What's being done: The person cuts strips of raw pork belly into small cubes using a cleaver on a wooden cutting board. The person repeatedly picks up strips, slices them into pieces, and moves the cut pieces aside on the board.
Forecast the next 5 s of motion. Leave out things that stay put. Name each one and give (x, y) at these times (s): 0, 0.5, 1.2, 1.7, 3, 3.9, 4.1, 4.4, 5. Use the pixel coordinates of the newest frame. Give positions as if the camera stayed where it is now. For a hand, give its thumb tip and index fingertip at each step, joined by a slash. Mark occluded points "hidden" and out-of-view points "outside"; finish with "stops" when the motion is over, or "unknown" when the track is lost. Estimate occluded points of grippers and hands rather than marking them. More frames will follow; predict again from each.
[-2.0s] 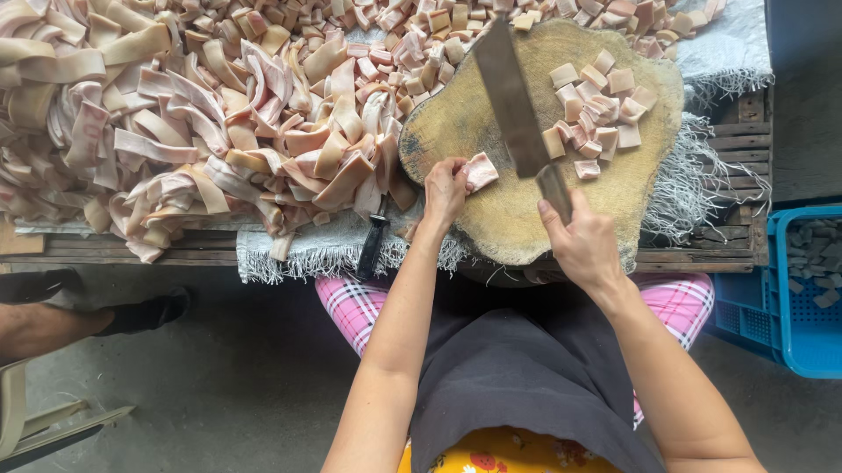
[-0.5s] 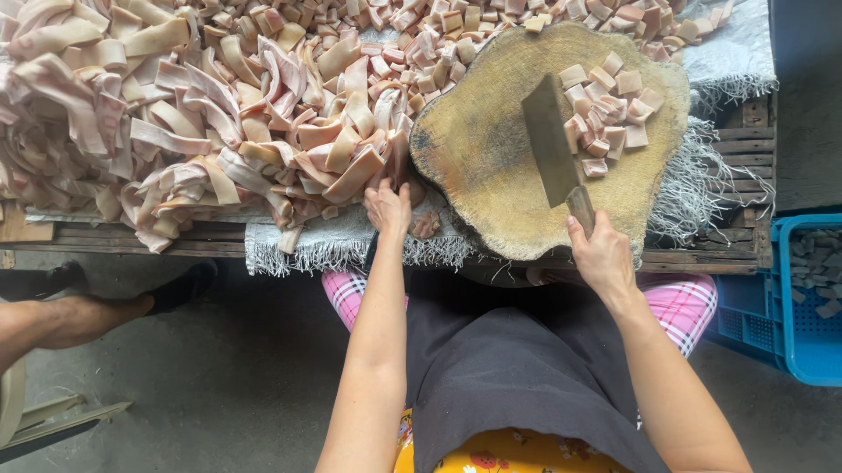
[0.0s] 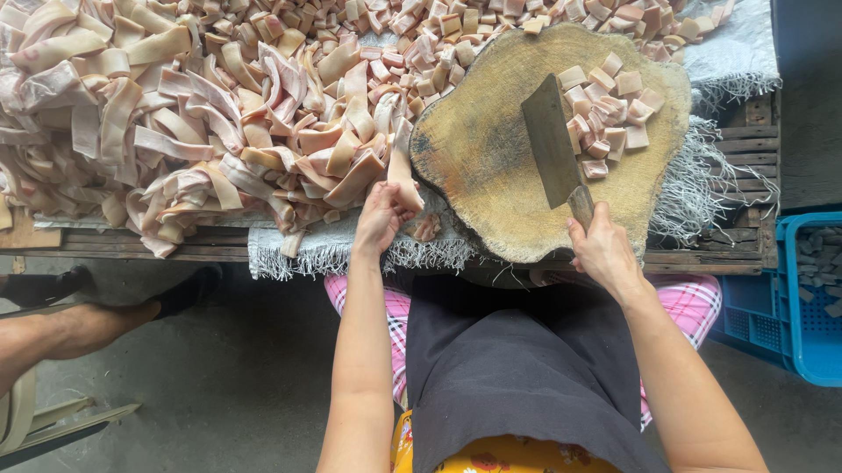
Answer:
metal cleaver with wooden handle: (554, 147) (552, 148) (544, 81) (533, 92) (515, 92) (462, 185) (513, 166) (537, 156) (533, 149)
pork belly strip: (401, 173) (491, 177) (471, 174) (464, 181) (468, 179) hidden hidden hidden hidden
pork belly strip: (355, 179) (355, 179) (355, 179) (355, 179) (355, 179) (355, 179) (357, 177) (363, 173) (470, 180)
small heap of pork cubes: (605, 112) (605, 112) (605, 112) (605, 112) (605, 112) (605, 112) (582, 118) (594, 118) (593, 113)
left hand: (395, 185)/(403, 183) (465, 187)/(468, 173) (437, 187)/(427, 180) (437, 189)/(430, 183) (457, 179)/(453, 176) (350, 197)/(329, 183) (362, 203)/(341, 191) (377, 190)/(375, 175) (443, 194)/(434, 181)
right hand: (570, 220)/(589, 224) (565, 217)/(587, 220) (550, 183)/(568, 178) (555, 186)/(568, 178) (534, 200)/(549, 197) (507, 252)/(521, 241) (546, 233)/(564, 230) (559, 227)/(580, 223) (555, 221)/(571, 221)

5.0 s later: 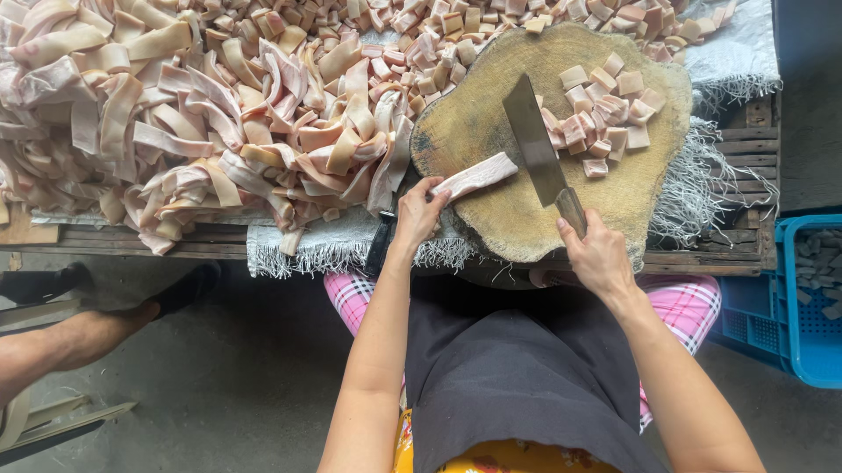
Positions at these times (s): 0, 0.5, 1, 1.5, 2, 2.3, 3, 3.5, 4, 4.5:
metal cleaver with wooden handle: (537, 147) (498, 138) (491, 133) (537, 88) (517, 90) (481, 154) (475, 151) (471, 182) (555, 156) (552, 154)
pork belly strip: (342, 151) (342, 151) (342, 151) (342, 151) (342, 151) (342, 151) (342, 151) (347, 147) (345, 158) (499, 170)
left hand: (446, 192)/(437, 179) (442, 188)/(437, 182) (453, 188)/(448, 182) (461, 184)/(456, 180) (466, 183)/(463, 176) (468, 182)/(464, 178) (469, 186)/(463, 178) (355, 173)/(338, 160) (359, 165)/(350, 160) (459, 189)/(483, 179)
right hand: (559, 220)/(574, 221) (526, 206)/(543, 203) (517, 214)/(536, 201) (539, 195)/(558, 194) (543, 199)/(558, 198) (510, 222)/(529, 214) (510, 218)/(526, 219) (516, 252)/(533, 246) (571, 230)/(593, 231) (566, 230)/(586, 231)

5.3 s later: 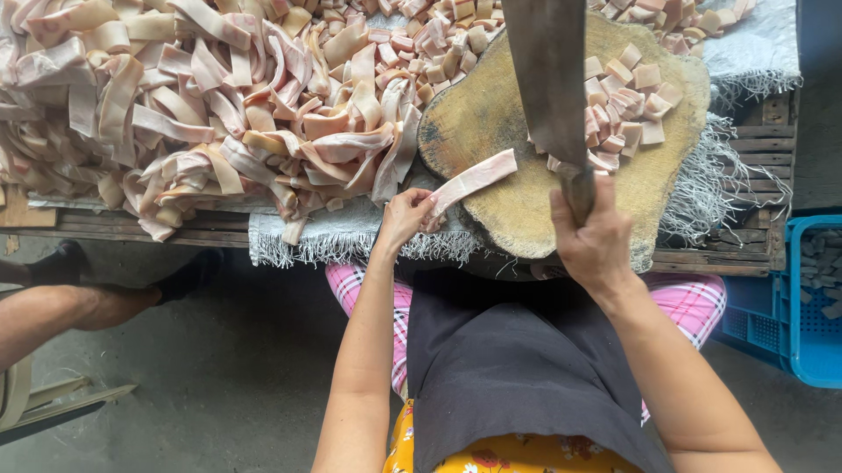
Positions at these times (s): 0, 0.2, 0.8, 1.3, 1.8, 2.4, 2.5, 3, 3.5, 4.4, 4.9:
metal cleaver with wooden handle: (550, 85) (496, 144) (516, 96) (576, 77) (540, 131) (495, 144) (504, 131) (486, 145) (496, 133) (558, 146) (550, 77)
small heap of pork cubes: (622, 108) (622, 108) (622, 108) (622, 108) (606, 114) stops
left hand: (435, 197)/(432, 196) (433, 195)/(432, 194) (446, 189)/(447, 186) (456, 185)/(451, 180) (457, 184)/(452, 177) (470, 177)/(463, 174) (473, 178)/(466, 174) (473, 171)/(469, 164) (393, 188)/(385, 174) (454, 172)/(462, 167) (446, 182)/(439, 173)
right hand: (557, 194)/(575, 188) (523, 218)/(545, 213) (540, 201)/(552, 198) (577, 186)/(589, 185) (562, 202)/(574, 206) (527, 213)/(548, 205) (540, 211)/(554, 205) (516, 214)/(538, 211) (533, 228)/(545, 226) (578, 221)/(593, 224) (572, 192)/(588, 185)

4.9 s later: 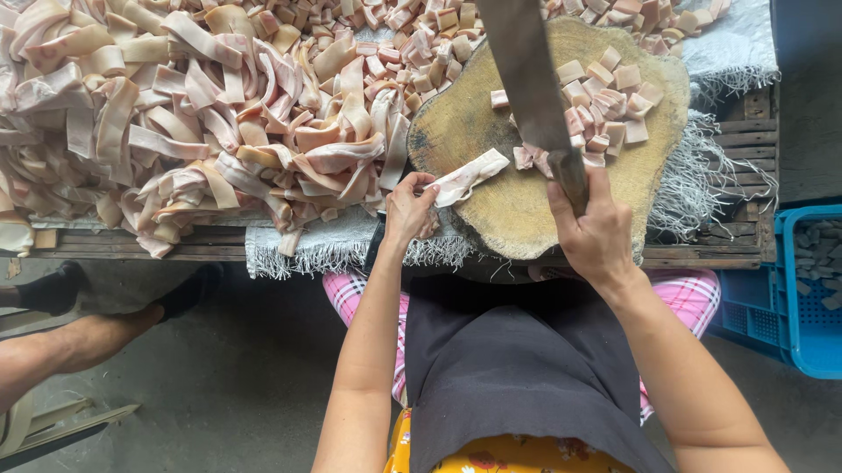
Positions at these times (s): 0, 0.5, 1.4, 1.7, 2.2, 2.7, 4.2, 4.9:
metal cleaver with wooden handle: (529, 81) (514, 121) (486, 109) (501, 114) (489, 154) (471, 155) (557, 145) (547, 141)
pork belly strip: hidden hidden hidden hidden hidden hidden (424, 133) (502, 179)
left hand: (436, 187)/(429, 179) (436, 187)/(431, 182) (453, 182)/(448, 176) (456, 182)/(451, 176) (460, 182)/(456, 175) (455, 181)/(450, 170) (435, 177)/(427, 145) (480, 196)/(468, 191)
right hand: (556, 192)/(572, 185) (541, 198)/(558, 193) (515, 203)/(534, 184) (533, 200)/(549, 187) (523, 223)/(540, 219) (503, 228)/(523, 219) (575, 218)/(596, 216) (566, 220)/(585, 219)

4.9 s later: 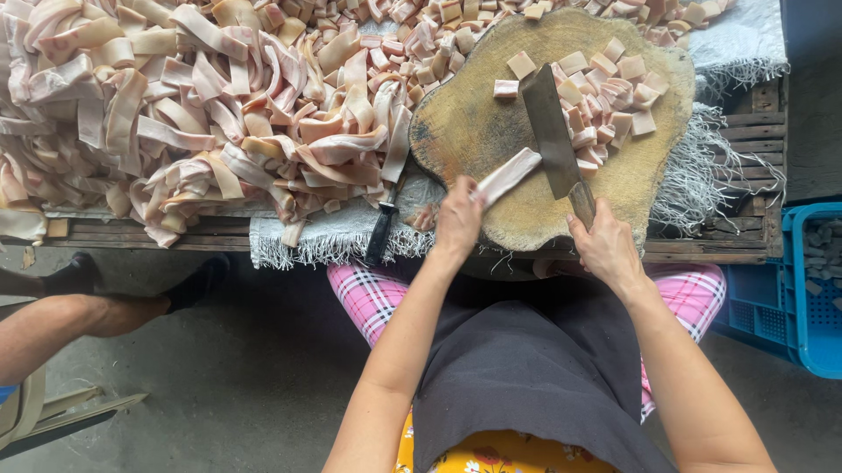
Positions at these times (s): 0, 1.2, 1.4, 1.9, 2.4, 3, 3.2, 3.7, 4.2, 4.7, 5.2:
metal cleaver with wooden handle: (553, 138) (480, 125) (489, 129) (477, 148) (469, 148) (453, 164) (480, 168) (550, 145) stops
pork belly strip: (507, 176) (465, 171) (458, 176) (468, 171) (472, 173) (479, 162) hidden hidden hidden hidden hidden
wide pork belly strip: (346, 145) (346, 145) (346, 145) (346, 145) (346, 145) (346, 145) (338, 148) (310, 117) (320, 85) (290, 146) (307, 159)
small heap of pork cubes: (606, 102) (606, 102) (606, 102) (606, 102) (606, 102) (606, 102) (562, 114) (595, 105) stops
left hand: (484, 194)/(473, 188) (445, 180)/(441, 176) (444, 180)/(441, 176) (454, 176)/(451, 172) (457, 171)/(452, 163) (369, 178)/(362, 165) (369, 158)/(359, 138) (324, 121)/(309, 113) (304, 78)/(295, 69) (337, 159)/(312, 150) (364, 177)/(361, 180)
right hand: (571, 218)/(590, 217) (507, 203)/(528, 198) (526, 198)/(546, 199) (515, 217)/(532, 219) (502, 213)/(523, 210) (500, 234)/(515, 228) (519, 233)/(535, 228) (570, 218)/(593, 219) stops

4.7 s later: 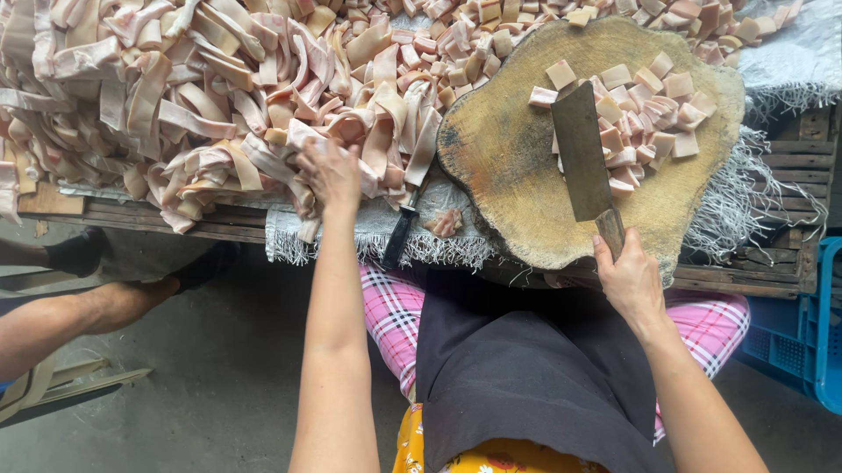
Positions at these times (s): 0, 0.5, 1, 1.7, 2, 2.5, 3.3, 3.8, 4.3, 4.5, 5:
metal cleaver with wooden handle: (581, 156) (583, 159) (584, 156) (586, 157) (582, 157) (592, 89) (531, 97) (607, 83) (552, 86) (535, 91) (591, 91)
wide pork belly strip: (313, 142) (329, 155) (341, 163) (389, 167) (496, 178) (481, 186) stops
left hand: (358, 155)/(333, 145) (383, 176)/(380, 179) (333, 163)/(334, 165) (382, 171)/(358, 118) (456, 181)/(433, 168) (444, 195)/(421, 184) (450, 196)/(437, 186) (455, 192)/(441, 183) (460, 192)/(448, 184) (464, 192)/(450, 184) (470, 189)/(456, 182)
right hand: (596, 238)/(617, 239) (593, 235)/(617, 240) (595, 236)/(616, 240) (596, 236)/(616, 243) (594, 240)/(611, 242) (598, 204)/(620, 198) (551, 208)/(570, 198) (589, 197)/(607, 195) (573, 201)/(589, 192) (549, 207)/(565, 203) (580, 203)/(597, 194)

